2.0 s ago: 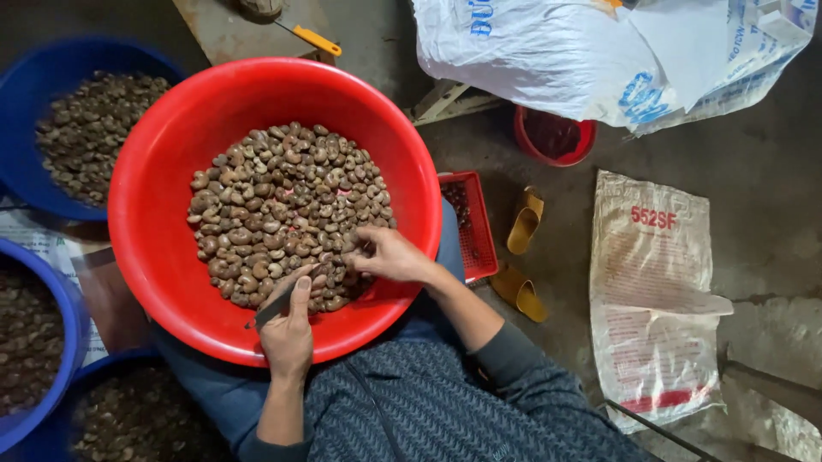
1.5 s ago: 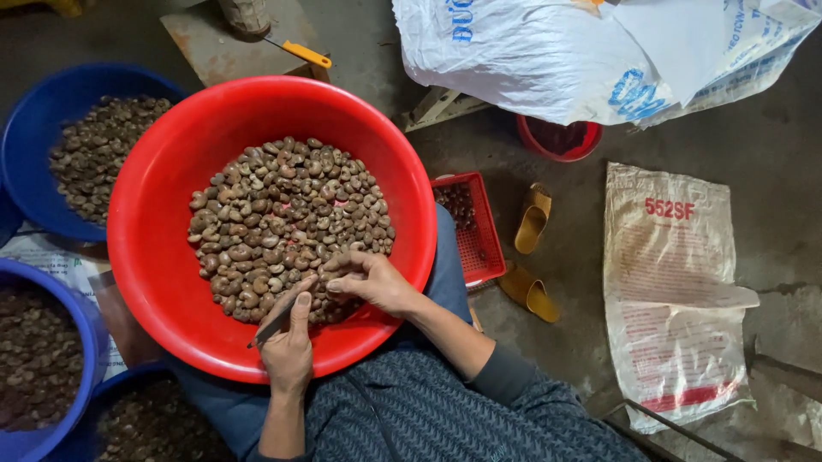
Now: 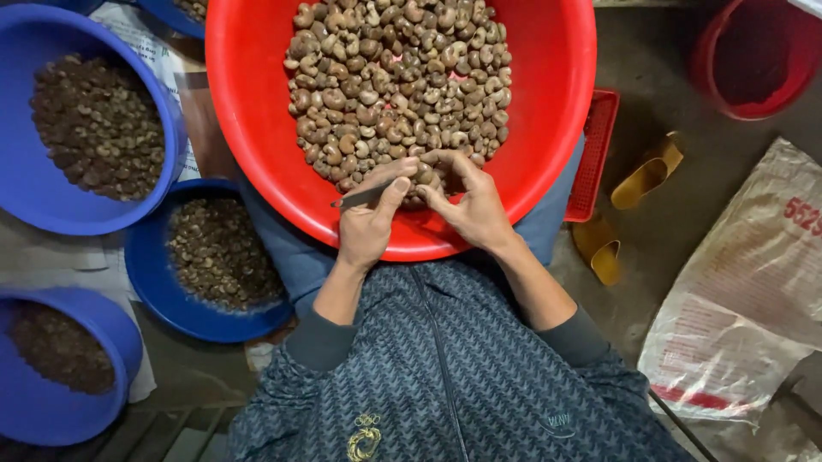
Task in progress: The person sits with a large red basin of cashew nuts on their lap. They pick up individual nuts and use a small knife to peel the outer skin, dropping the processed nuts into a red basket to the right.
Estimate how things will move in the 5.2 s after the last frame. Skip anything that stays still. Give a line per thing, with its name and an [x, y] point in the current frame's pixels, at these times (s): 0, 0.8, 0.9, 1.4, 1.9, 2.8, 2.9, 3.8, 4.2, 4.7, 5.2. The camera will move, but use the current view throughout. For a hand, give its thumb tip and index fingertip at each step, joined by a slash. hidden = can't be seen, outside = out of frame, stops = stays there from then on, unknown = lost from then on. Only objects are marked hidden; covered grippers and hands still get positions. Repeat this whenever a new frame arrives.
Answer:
cashew nut: [423, 175] [422, 175] [424, 174] [431, 175] [427, 175] [435, 175] [434, 176] [415, 181] [421, 174] [425, 180] [627, 122]
left hand: [409, 181]/[417, 172] [403, 179]/[411, 167] [406, 183]/[414, 170] [417, 190]/[425, 179] [414, 187]/[422, 177] [408, 195]/[417, 184] [407, 195]/[417, 181] [404, 192]/[411, 177] [412, 194]/[416, 180] [412, 188]/[415, 177] [397, 176]/[403, 161]
right hand: [420, 191]/[424, 158] [425, 188]/[426, 162] [427, 187]/[426, 159] [424, 192]/[429, 159] [424, 191]/[427, 161] [434, 190]/[436, 161] [435, 189]/[436, 160] [420, 193]/[413, 166] [429, 186]/[417, 157] [431, 185]/[417, 158] [626, 131]/[632, 112]

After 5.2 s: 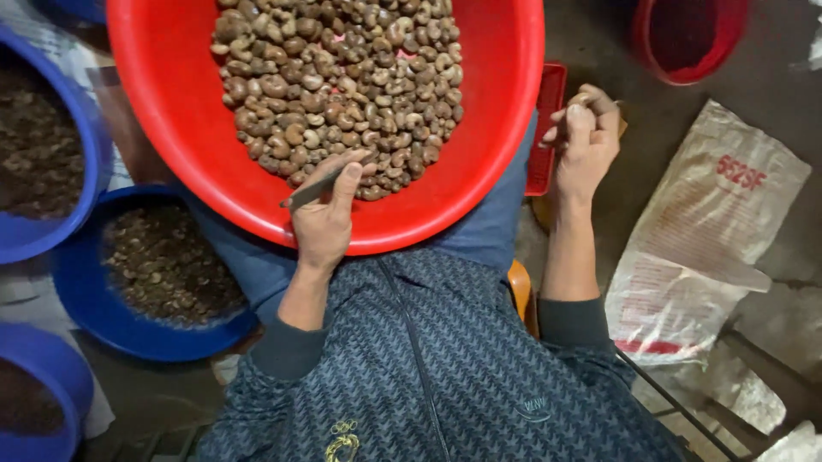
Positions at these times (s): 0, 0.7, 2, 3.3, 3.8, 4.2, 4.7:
small dark knife: [316, 189] [315, 192] [333, 198] stops
cashew nut: hidden hidden [390, 151] [392, 170] [389, 176] [396, 165] [395, 171]
left hand: [356, 171]/[361, 155] [356, 172]/[362, 161] [377, 177]/[382, 162] stops
right hand: [579, 109]/[583, 89] [423, 156]/[424, 147] [396, 160]/[389, 131] [389, 187]/[383, 149] [390, 192]/[380, 151] [400, 179]/[389, 143] [389, 190]/[380, 150]

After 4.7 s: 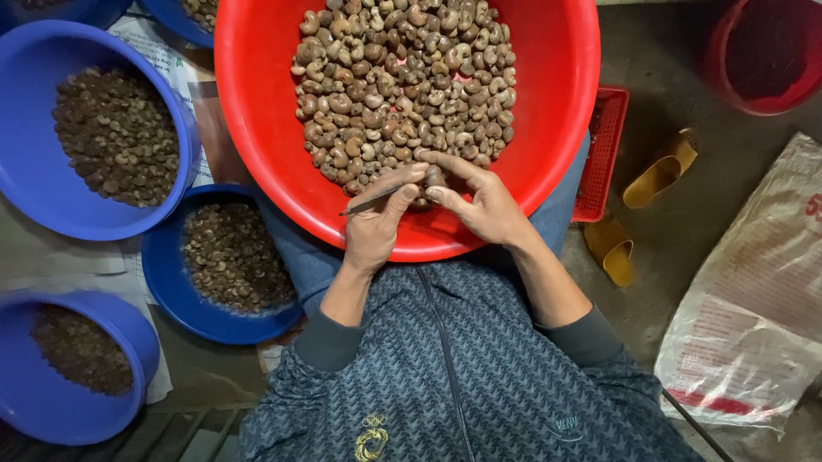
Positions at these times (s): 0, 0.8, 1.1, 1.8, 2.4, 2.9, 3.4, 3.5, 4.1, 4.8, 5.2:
cashew nut: [434, 178] [434, 179] [434, 179] [433, 175] [435, 173] [438, 173] [437, 178] [437, 178] [431, 180] [495, 155] [617, 153]
right hand: [427, 196]/[422, 157] [427, 191]/[426, 166] [432, 187]/[425, 167] [430, 184]/[424, 161] [431, 189]/[426, 153] [435, 190]/[423, 152] [448, 192]/[432, 161] [443, 193]/[427, 158] [433, 197]/[423, 156] [499, 157]/[508, 137] [604, 152]/[615, 148]

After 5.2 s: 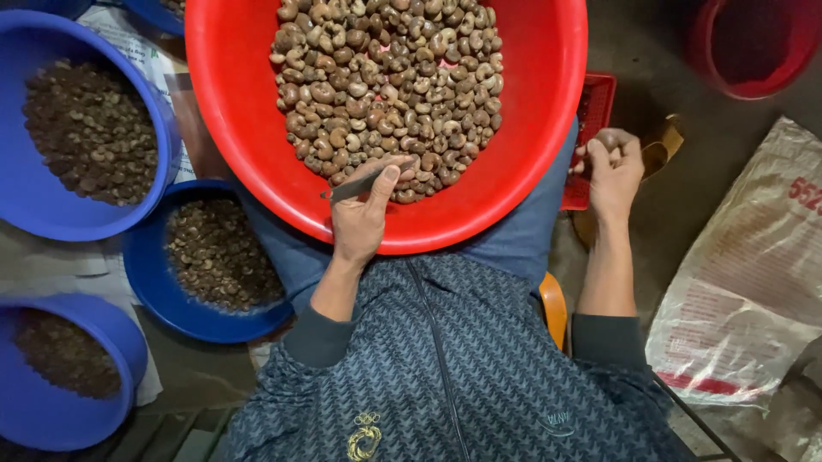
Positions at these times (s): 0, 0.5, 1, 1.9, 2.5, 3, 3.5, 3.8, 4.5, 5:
left hand: [398, 168]/[405, 158] [396, 171]/[402, 154] [402, 176]/[411, 166] [398, 171]/[407, 162] [405, 176]/[415, 166] [412, 179]/[419, 168] [408, 177]/[415, 166] [398, 173]/[409, 163] [403, 176]/[413, 166] [408, 177]/[415, 167]
right hand: [593, 139]/[604, 134] [579, 110]/[587, 83] [450, 133]/[447, 126] [424, 178]/[417, 147] [432, 174]/[431, 143] [421, 181]/[426, 147] [418, 184]/[424, 151] [418, 184]/[424, 154] [421, 177]/[417, 151] [426, 171]/[419, 148]

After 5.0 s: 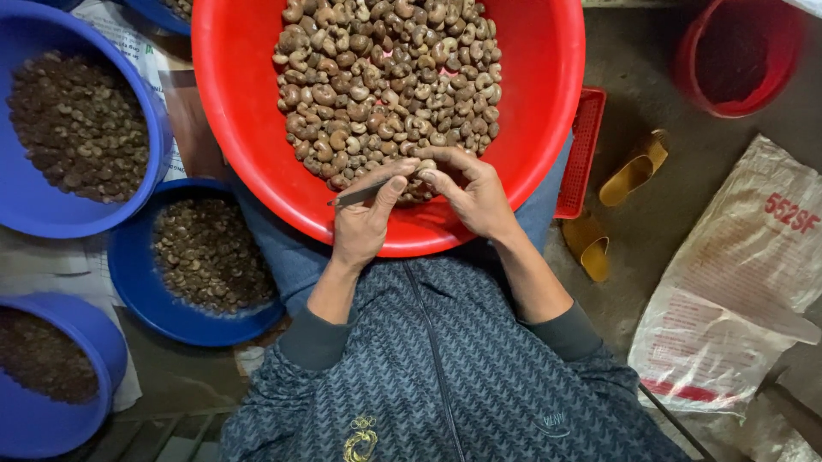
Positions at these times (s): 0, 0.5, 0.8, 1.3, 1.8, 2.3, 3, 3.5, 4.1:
cashew nut: [425, 168] [424, 168] [425, 167] [424, 168] [426, 166] [521, 135] hidden hidden hidden
right hand: [424, 174]/[418, 151] [418, 179]/[416, 152] [419, 179]/[419, 151] [419, 178]/[422, 151] [422, 175]/[427, 151] [520, 134]/[533, 117] [575, 127]/[583, 109] [456, 153]/[456, 136] [428, 162]/[429, 151]

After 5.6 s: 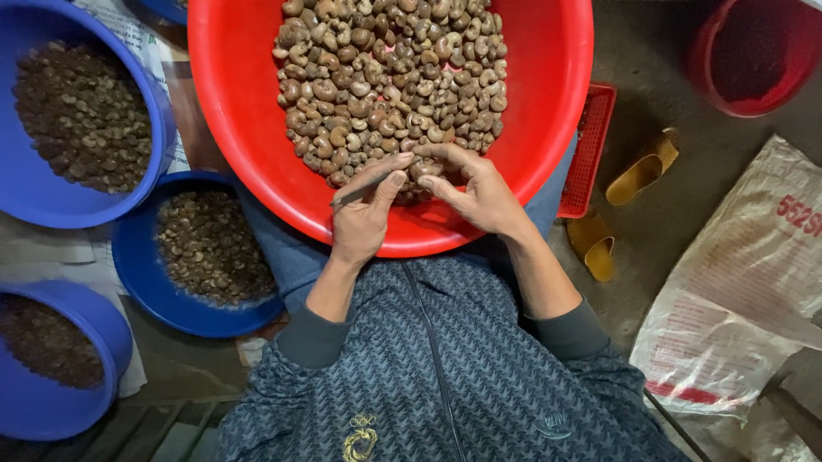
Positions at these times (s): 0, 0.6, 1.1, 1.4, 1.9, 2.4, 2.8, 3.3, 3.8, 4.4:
left hand: [402, 174]/[410, 161] [403, 175]/[411, 161] [403, 175]/[410, 163] [409, 182]/[418, 171] [410, 178]/[418, 167] [412, 193]/[420, 176] [408, 190]/[417, 173] [412, 187]/[419, 171] [404, 175]/[410, 162] [405, 177]/[413, 166]
right hand: [424, 183]/[417, 152] [433, 177]/[423, 147] [433, 178]/[419, 144] [431, 184]/[425, 143] [423, 186]/[424, 149] [438, 181]/[434, 143] [442, 179]/[430, 143] [443, 178]/[425, 147] [431, 183]/[416, 160] [425, 177]/[414, 151]

